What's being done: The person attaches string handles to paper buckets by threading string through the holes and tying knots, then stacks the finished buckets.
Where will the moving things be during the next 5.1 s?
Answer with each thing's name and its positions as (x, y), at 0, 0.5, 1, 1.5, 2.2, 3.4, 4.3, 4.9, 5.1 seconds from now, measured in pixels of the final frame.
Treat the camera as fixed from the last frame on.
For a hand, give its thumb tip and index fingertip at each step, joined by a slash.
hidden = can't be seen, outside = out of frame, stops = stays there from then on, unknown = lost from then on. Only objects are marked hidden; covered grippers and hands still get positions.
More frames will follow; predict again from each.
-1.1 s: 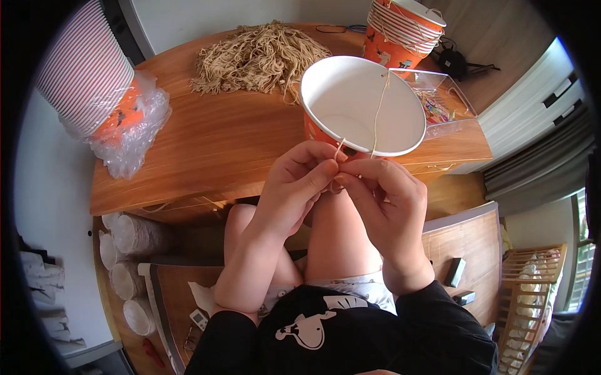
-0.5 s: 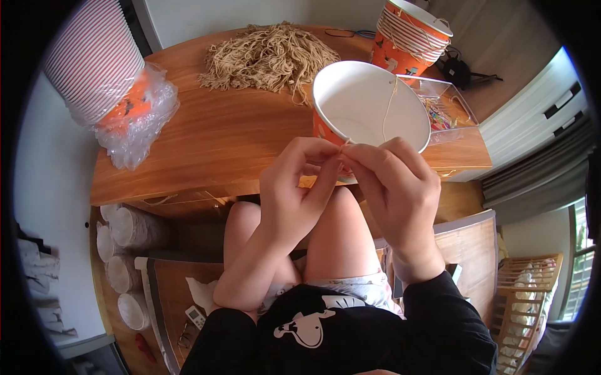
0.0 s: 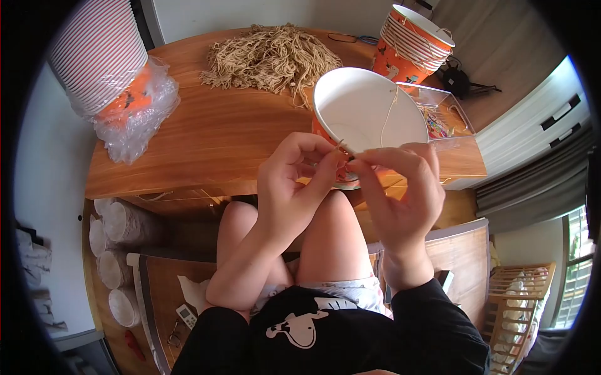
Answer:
orange paper bucket with white interior: (368, 120) (370, 118) (369, 119) (372, 119) (373, 119) (372, 125) (394, 125) (404, 149) (402, 142)
tan string handle: (383, 129) (384, 128) (384, 129) (385, 129) (386, 129) (378, 142) (404, 136) (439, 185) (443, 177)
left hand: (334, 159)/(332, 149) (334, 166)/(333, 155) (333, 165)/(329, 151) (333, 163)/(335, 153) (341, 166)/(342, 155) (348, 160)/(353, 154) (359, 172)/(369, 163) (362, 176)/(367, 171) (355, 170)/(357, 167)
right hand: (357, 169)/(367, 153) (352, 164)/(351, 144) (352, 164)/(354, 148) (357, 162)/(363, 147) (360, 159)/(370, 147) (392, 180)/(439, 169) (389, 186)/(408, 158) (423, 188)/(436, 187) (428, 175)/(440, 177)

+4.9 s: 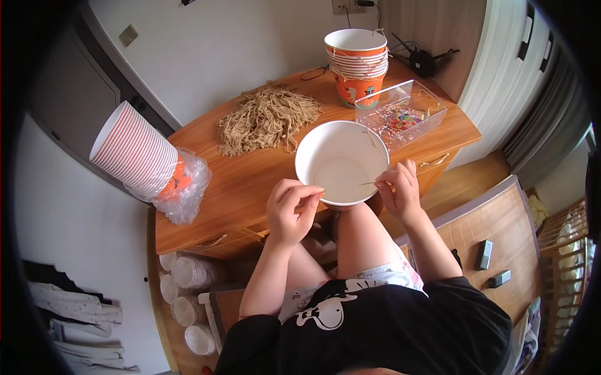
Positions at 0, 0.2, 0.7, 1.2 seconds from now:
orange paper bucket with white interior: (342, 164) (341, 160) (331, 163) (336, 107)
tan string handle: (379, 176) (383, 169) (375, 160) hidden
left hand: (319, 191)/(318, 188) (313, 189)/(311, 188) (310, 200)/(307, 200) (199, 187)/(196, 181)
right hand: (374, 182)/(380, 178) (378, 171)/(383, 169) (375, 172)/(378, 160) (381, 136)/(383, 122)

